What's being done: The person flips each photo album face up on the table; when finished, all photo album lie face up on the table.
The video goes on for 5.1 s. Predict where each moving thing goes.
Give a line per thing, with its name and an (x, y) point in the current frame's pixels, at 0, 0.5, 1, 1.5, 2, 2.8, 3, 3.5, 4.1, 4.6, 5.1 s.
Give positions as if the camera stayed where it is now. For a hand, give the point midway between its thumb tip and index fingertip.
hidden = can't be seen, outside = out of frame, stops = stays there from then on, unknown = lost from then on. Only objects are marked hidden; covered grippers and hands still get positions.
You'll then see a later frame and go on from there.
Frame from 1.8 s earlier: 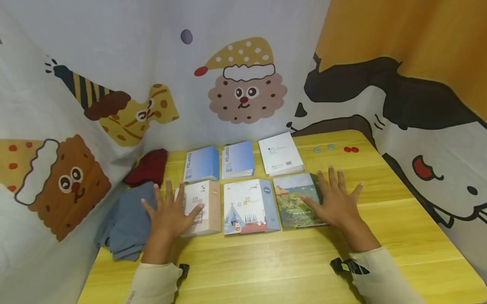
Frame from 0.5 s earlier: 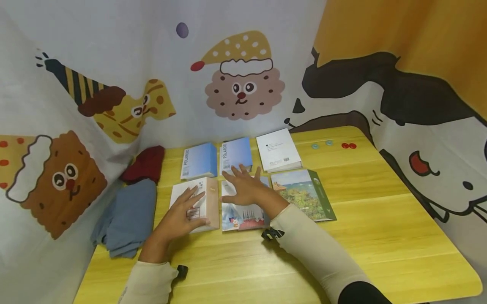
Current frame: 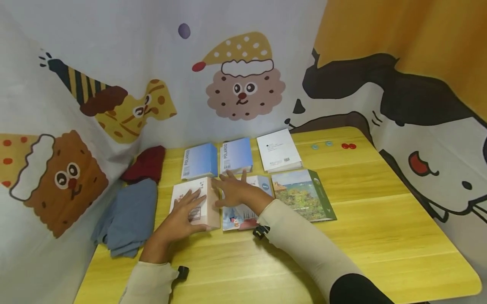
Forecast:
left hand: (208, 213) (209, 214) (210, 212) (208, 210) (203, 205) (188, 198) (180, 200) (176, 198) (179, 200) (187, 209) (187, 210)
right hand: (212, 192) (211, 194) (211, 194) (211, 193) (210, 186) (197, 194) (195, 199) (199, 205) (202, 206) (204, 208) (208, 206)

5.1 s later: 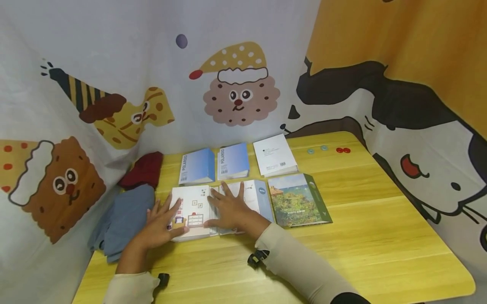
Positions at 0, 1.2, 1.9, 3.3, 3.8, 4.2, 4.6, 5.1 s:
white photo album with blue spine and tent illustration: (246, 208) (246, 208) (246, 207) (251, 197) (245, 191) (245, 196) (244, 201) (244, 206)
left hand: (184, 214) (243, 210) (255, 219) (255, 204) (245, 197) (233, 193) (235, 199) (235, 208)
right hand: (205, 210) (257, 193) (257, 194) (260, 180) (253, 198) (254, 204) (254, 206) (251, 207)

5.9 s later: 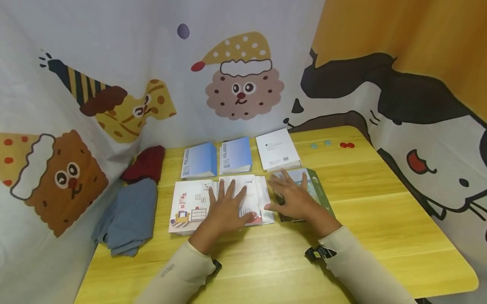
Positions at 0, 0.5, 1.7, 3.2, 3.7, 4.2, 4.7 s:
green landscape photo album: (301, 195) (301, 195) (301, 195) (309, 184) (304, 188) (301, 190) (300, 195)
left hand: (253, 200) (280, 199) (296, 206) (314, 187) (309, 178) (302, 181) (296, 186)
right hand: (268, 194) (298, 183) (312, 182) (318, 178) (309, 181) (305, 185) (308, 190)

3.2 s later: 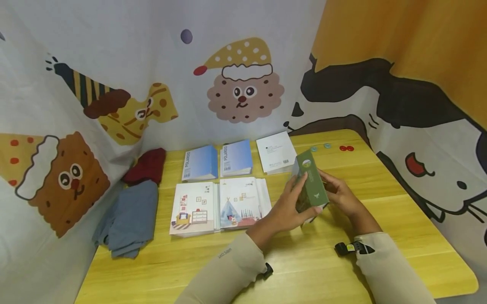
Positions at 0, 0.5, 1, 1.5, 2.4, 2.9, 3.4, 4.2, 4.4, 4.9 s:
green landscape photo album: (309, 186) (304, 189) (301, 192) (301, 197) (299, 201) stops
left hand: (314, 189) (310, 180) (302, 182) (296, 188) (289, 199) (288, 200) (272, 188) (219, 158) (213, 158) (206, 162)
right hand: (318, 180) (309, 183) (306, 187) (308, 193) (303, 194) (302, 194) (296, 186) (255, 165) (246, 163) (222, 161)

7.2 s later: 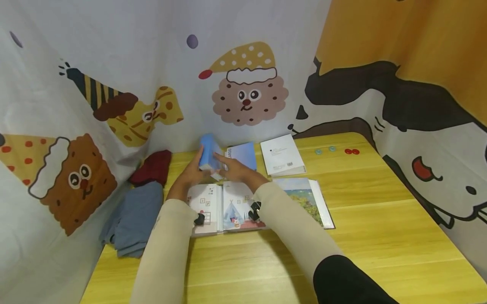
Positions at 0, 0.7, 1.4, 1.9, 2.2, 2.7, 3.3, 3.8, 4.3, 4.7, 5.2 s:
small blue gradient photo album: (211, 157) (209, 160) (207, 165) stops
small blue gradient photo album: (241, 160) (241, 160) (241, 160) (241, 160) (241, 160) (241, 160) (241, 160) (241, 160) (243, 158) (248, 155) (253, 151)
left hand: (207, 157) (205, 157) (200, 164) (200, 166) (199, 166) (206, 160) (231, 158) (239, 165) (241, 164) (247, 161) (254, 150)
right hand: (215, 160) (219, 169) (217, 173) (217, 172) (218, 172) (225, 164) (247, 156) (250, 158) (253, 154) (256, 147) (257, 145)

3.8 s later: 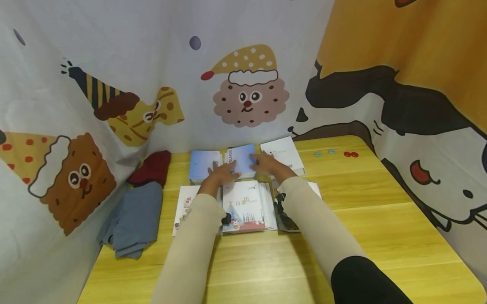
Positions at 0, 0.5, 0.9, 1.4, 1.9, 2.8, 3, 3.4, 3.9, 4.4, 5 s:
small blue gradient photo album: (241, 161) (243, 159) (248, 156) (254, 152) (250, 156) (246, 160) stops
left hand: (239, 166) (241, 165) (247, 162) (254, 151) (245, 150) (241, 160) (240, 165) (240, 165) (240, 165) (257, 161) (277, 166)
right hand: (250, 159) (253, 156) (256, 149) (258, 146) (253, 155) (251, 164) (249, 166) unknown

